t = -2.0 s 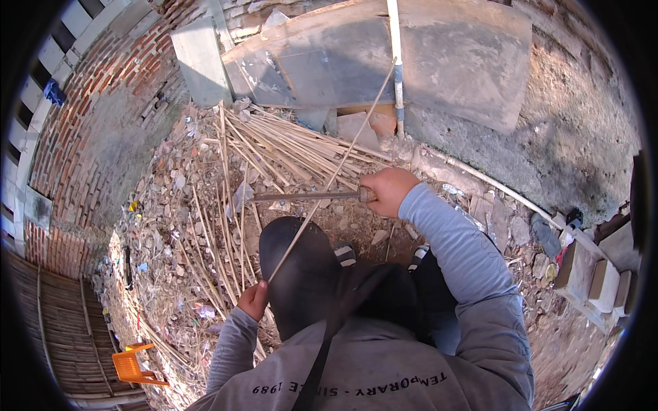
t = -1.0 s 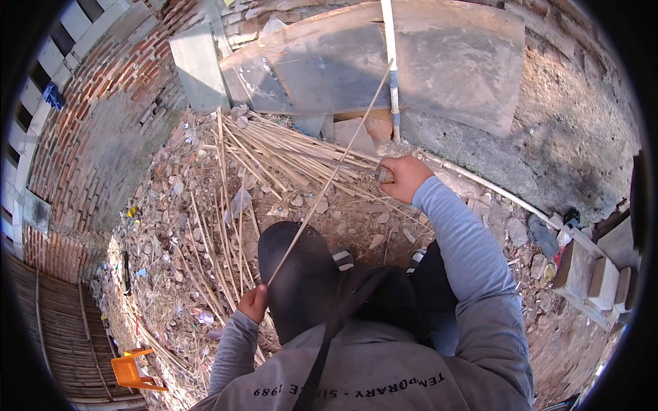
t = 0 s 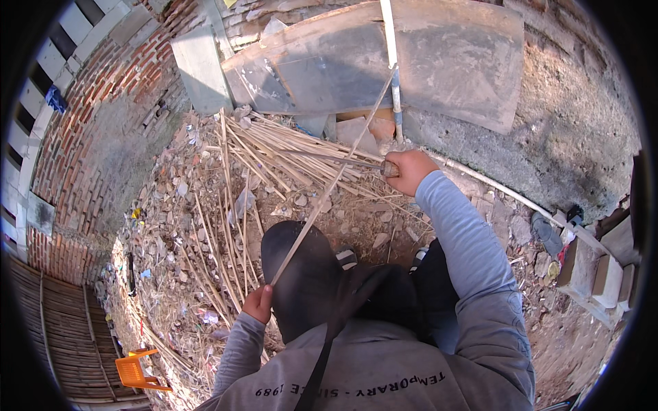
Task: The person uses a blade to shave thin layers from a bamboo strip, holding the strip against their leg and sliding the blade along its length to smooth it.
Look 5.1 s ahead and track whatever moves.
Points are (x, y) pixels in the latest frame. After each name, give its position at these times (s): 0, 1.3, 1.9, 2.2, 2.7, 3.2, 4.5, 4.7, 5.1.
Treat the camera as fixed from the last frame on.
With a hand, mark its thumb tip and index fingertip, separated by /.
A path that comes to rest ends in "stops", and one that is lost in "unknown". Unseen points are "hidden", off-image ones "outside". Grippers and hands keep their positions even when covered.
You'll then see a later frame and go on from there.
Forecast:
long knife with wooden handle: (341, 160) (331, 166) (332, 164) (333, 164) (331, 164) (331, 164) (328, 168) (329, 190) (351, 155)
left hand: (267, 286)/(273, 296) (271, 288)/(271, 296) (272, 288)/(272, 296) (272, 287)/(271, 297) (272, 288)/(270, 297) (272, 288)/(271, 297) (274, 291)/(269, 300) (279, 294)/(269, 300) (278, 295)/(272, 300)
right hand: (389, 181)/(389, 165) (383, 184)/(381, 167) (384, 183)/(382, 166) (383, 183)/(383, 167) (383, 184)/(381, 166) (382, 184)/(382, 168) (379, 190)/(381, 175) (380, 197)/(383, 184) (387, 179)/(392, 167)

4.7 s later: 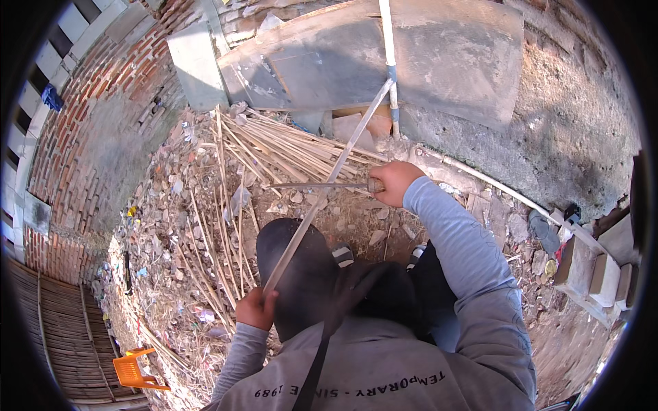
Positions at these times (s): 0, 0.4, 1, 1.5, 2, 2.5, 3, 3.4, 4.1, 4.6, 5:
long knife with wooden handle: (325, 186) (348, 151) (311, 200) (313, 194) (305, 207) stops
right hand: (377, 193)/(379, 180) (384, 175)/(389, 163) (364, 209)/(362, 193) (361, 207)/(362, 193) (361, 213)/(359, 199) (358, 216)/(359, 204) (360, 214)/(362, 202) (358, 215)/(360, 203) stops

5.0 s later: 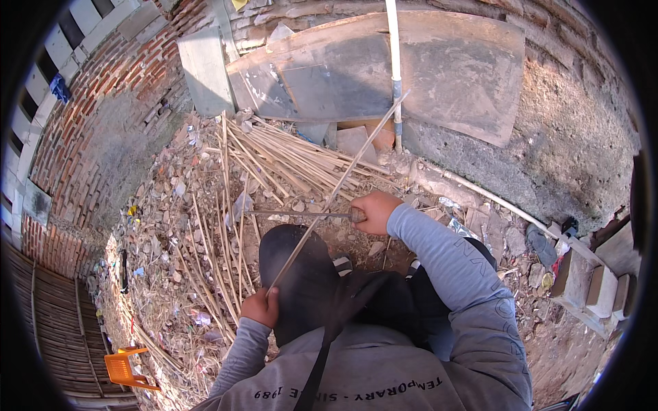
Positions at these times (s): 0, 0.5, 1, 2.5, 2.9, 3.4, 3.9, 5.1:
long knife with wooden handle: (306, 214) (313, 206) (312, 209) (313, 213) (313, 213) (312, 212) (311, 211) (332, 205)
right hand: (357, 226)/(358, 213) (365, 220)/(367, 206) (365, 221)/(367, 209) (364, 224)/(366, 211) (362, 222)/(365, 210) (361, 223)/(365, 211) (360, 223)/(362, 211) (376, 217)/(376, 204)

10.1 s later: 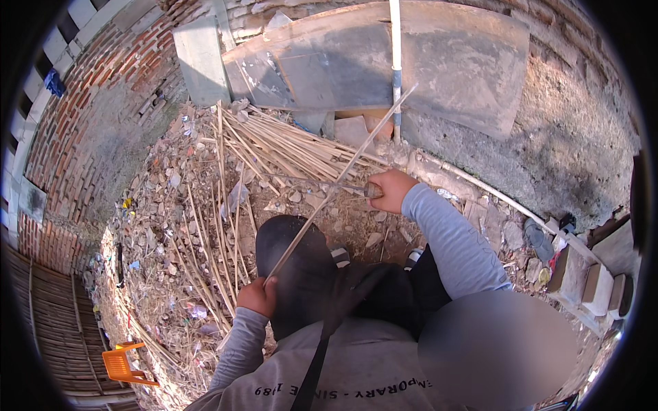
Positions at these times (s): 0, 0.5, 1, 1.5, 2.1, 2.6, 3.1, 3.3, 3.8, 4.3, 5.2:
long knife with wooden handle: (325, 183) (325, 184) (323, 188) (325, 192) (343, 176) (340, 177) (336, 181) (330, 186) (337, 181) (342, 175) (345, 166)
right hand: (372, 203)/(373, 189) (373, 204)/(373, 189) (375, 202)/(376, 188) (380, 200)/(379, 184) (386, 193)/(385, 180) (384, 194)/(386, 182) (384, 197)/(381, 184) (380, 201)/(381, 187) (382, 198)/(381, 184) (386, 194)/(383, 179) (388, 188)/(387, 173)

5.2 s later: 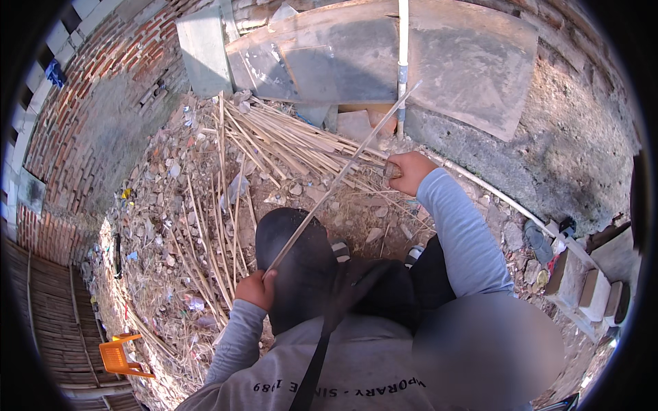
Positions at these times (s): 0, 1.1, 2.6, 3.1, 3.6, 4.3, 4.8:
long knife with wooden handle: (347, 160) (333, 175) stops
right hand: (390, 184)/(389, 168) (376, 193)/(378, 182) (378, 195)/(383, 183) (375, 194)/(384, 182) stops

